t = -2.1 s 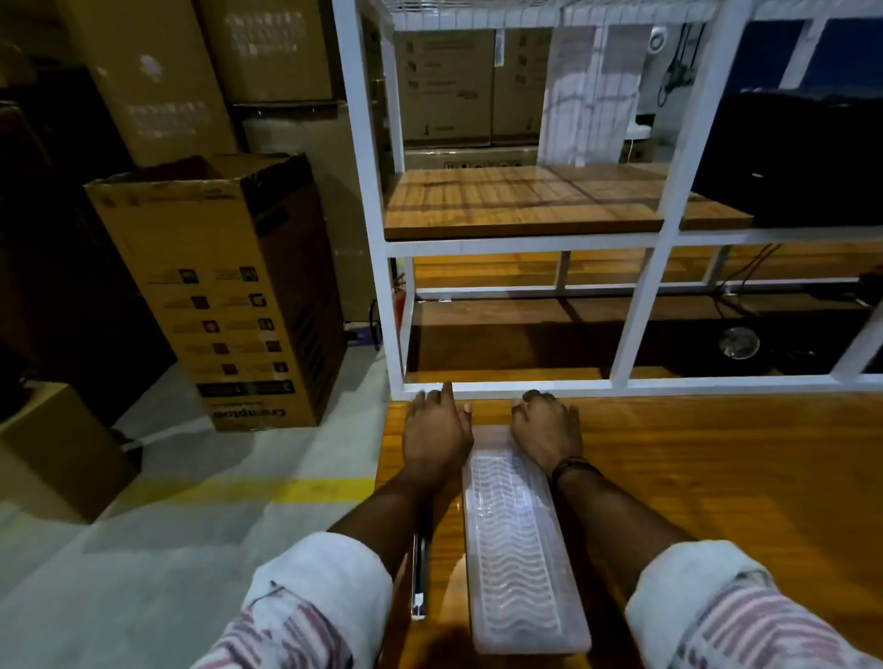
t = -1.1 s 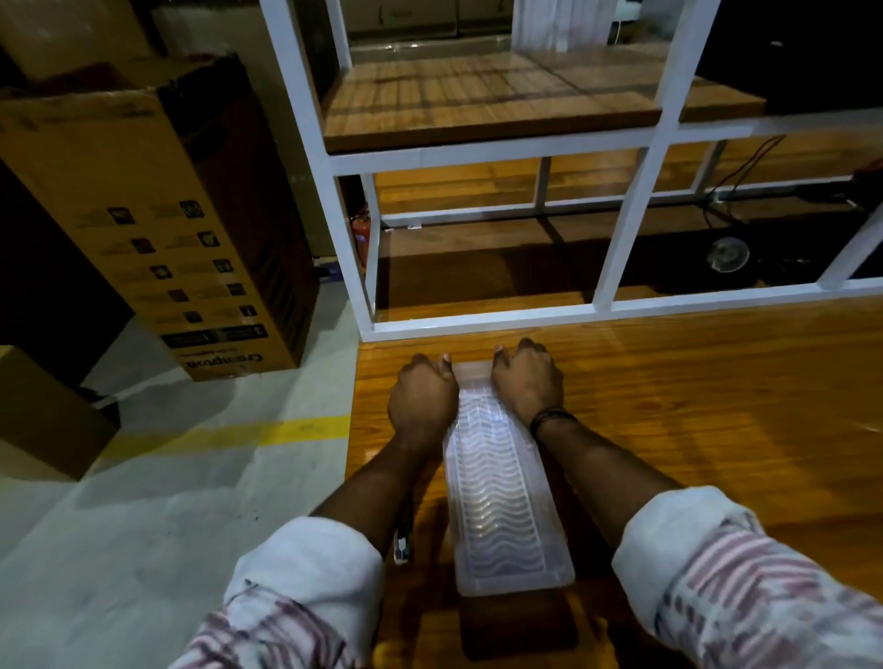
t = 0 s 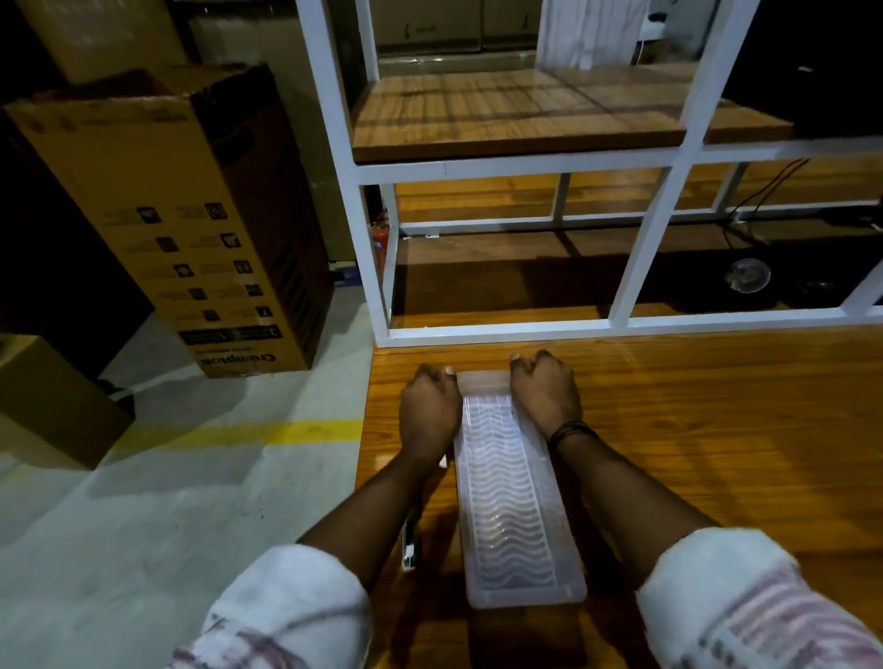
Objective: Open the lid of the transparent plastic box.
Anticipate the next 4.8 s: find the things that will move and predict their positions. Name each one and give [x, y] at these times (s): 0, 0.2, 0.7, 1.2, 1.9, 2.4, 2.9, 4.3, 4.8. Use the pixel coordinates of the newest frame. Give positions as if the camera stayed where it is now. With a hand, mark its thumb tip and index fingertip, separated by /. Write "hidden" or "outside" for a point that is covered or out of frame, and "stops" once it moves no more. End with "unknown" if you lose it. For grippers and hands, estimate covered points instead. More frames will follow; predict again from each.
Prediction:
transparent plastic box with white wavy insert: [509, 484] [504, 485] [502, 473] [498, 456] [493, 457] [493, 456] [500, 457] [491, 459] [492, 456]
transparent plastic lid: [512, 481] [508, 481] [503, 470] [499, 454] [491, 459] [493, 456] [506, 453] [572, 453] [587, 447]
left hand: [447, 368]/[447, 381] [441, 410]/[448, 419] [458, 442]/[468, 423] [454, 438]/[461, 401] [448, 504]/[469, 464] [445, 510]/[474, 465] [457, 491]/[480, 467] [467, 498]/[455, 476] [465, 502]/[450, 481]
right hand: [518, 354]/[530, 373] [534, 389]/[542, 409] [534, 406]/[538, 432] [519, 395]/[531, 408] [520, 476]/[523, 425] [468, 500]/[519, 430] [455, 522]/[527, 429] [609, 466]/[591, 464] [638, 478]/[643, 457]

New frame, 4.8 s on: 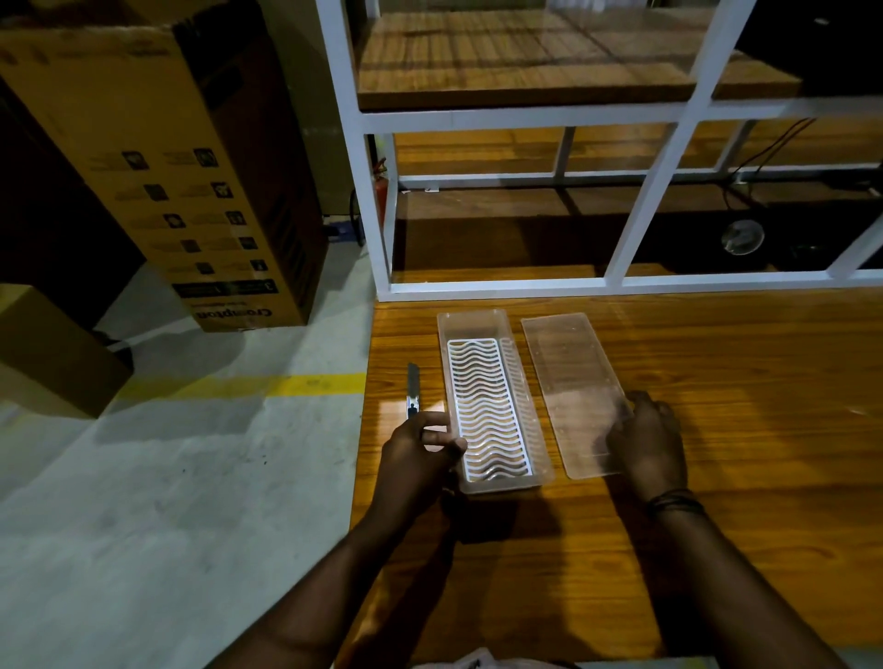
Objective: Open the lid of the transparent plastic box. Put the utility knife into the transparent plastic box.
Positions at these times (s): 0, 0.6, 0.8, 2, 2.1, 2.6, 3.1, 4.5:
utility knife: [413, 412] [413, 421] [413, 422] [482, 396] [498, 403] [508, 395] [500, 395] [481, 398]
left hand: [464, 441]/[451, 423] [424, 424]/[402, 424] [429, 424]/[400, 423] [492, 393]/[476, 402] [507, 400]/[488, 405] [516, 489]/[501, 387] [518, 477]/[499, 377] [491, 476]/[456, 406]
right hand: [622, 424]/[628, 405] [587, 416]/[592, 391] [575, 418]/[577, 395] [506, 372]/[492, 383] [497, 379]/[489, 391] [505, 371]/[499, 380] [501, 396]/[490, 373] [484, 420]/[479, 408]

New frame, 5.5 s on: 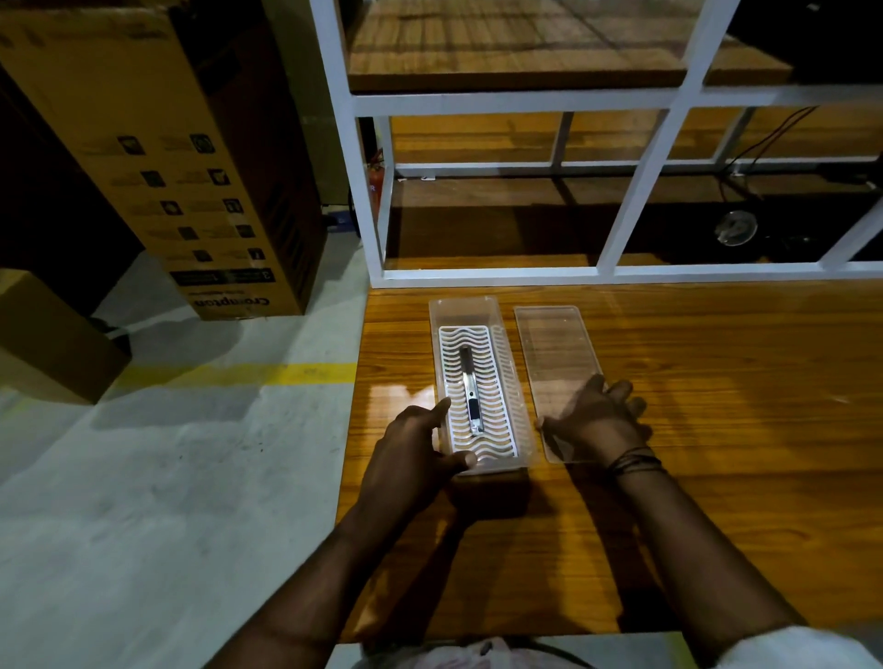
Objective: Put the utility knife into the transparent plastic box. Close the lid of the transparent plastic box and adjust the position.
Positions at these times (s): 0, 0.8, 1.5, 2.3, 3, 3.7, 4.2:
transparent plastic lid: [566, 381] [497, 357] [475, 376] stops
left hand: [472, 455]/[446, 388] [476, 459]/[441, 385] [474, 478]/[451, 385] [463, 456]/[436, 382] [445, 451]/[434, 383] [436, 415]/[429, 396] [434, 407]/[434, 387]
right hand: [534, 426]/[601, 381] [476, 401]/[500, 364] [456, 419]/[484, 368] [498, 409]/[493, 372] [514, 408]/[516, 383] [520, 402]/[517, 387] [519, 396]/[515, 372]

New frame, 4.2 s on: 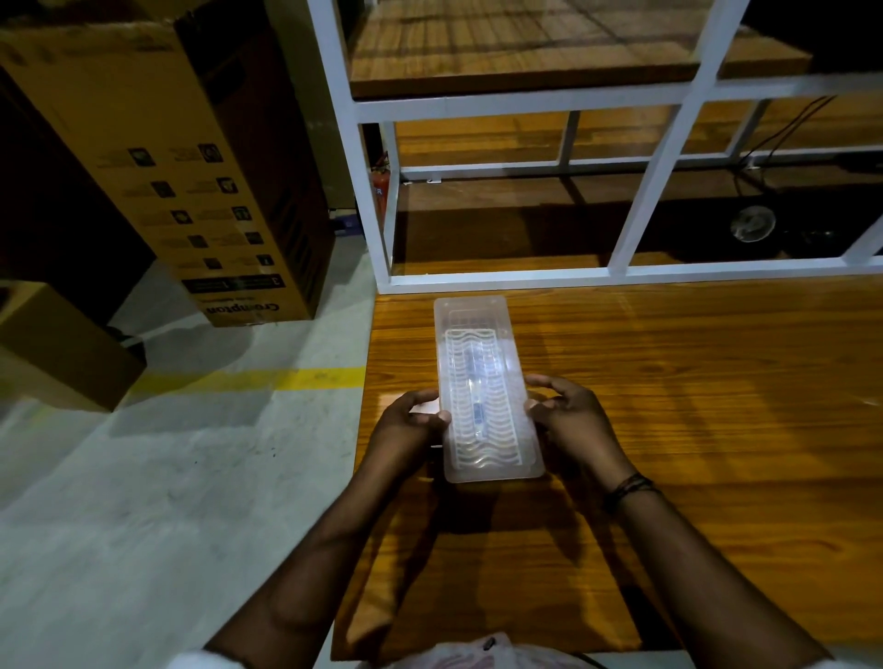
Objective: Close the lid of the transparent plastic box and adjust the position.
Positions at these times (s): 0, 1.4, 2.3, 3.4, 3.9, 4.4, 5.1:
transparent plastic lid: [484, 385] [483, 404] stops
left hand: [443, 417]/[443, 396] [439, 386]/[424, 363] [437, 370]/[431, 324] [437, 387]/[434, 323] [434, 384]/[435, 367] [450, 487]/[445, 378] [448, 505]/[444, 399]
right hand: [530, 404]/[526, 379] [516, 382]/[515, 353] [520, 370]/[503, 330] [503, 354]/[504, 332] [512, 370]/[507, 371] [518, 461]/[505, 378] [527, 507]/[504, 379]

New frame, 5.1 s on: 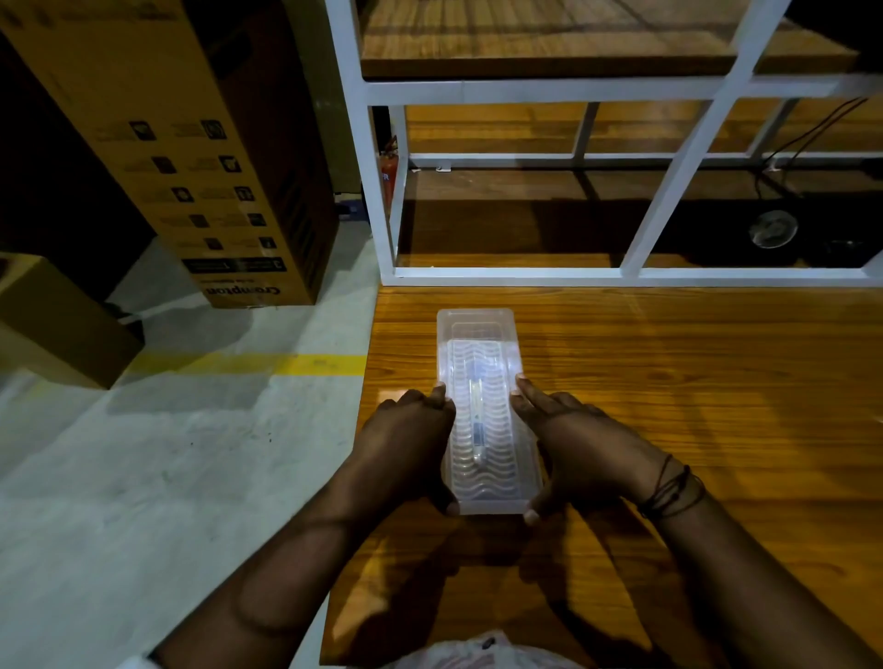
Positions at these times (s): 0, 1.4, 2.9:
left hand: [447, 512]/[447, 401] [450, 479]/[457, 392] [451, 465]/[457, 409]
right hand: [528, 519]/[510, 383] [521, 461]/[507, 390] [523, 447]/[509, 380]

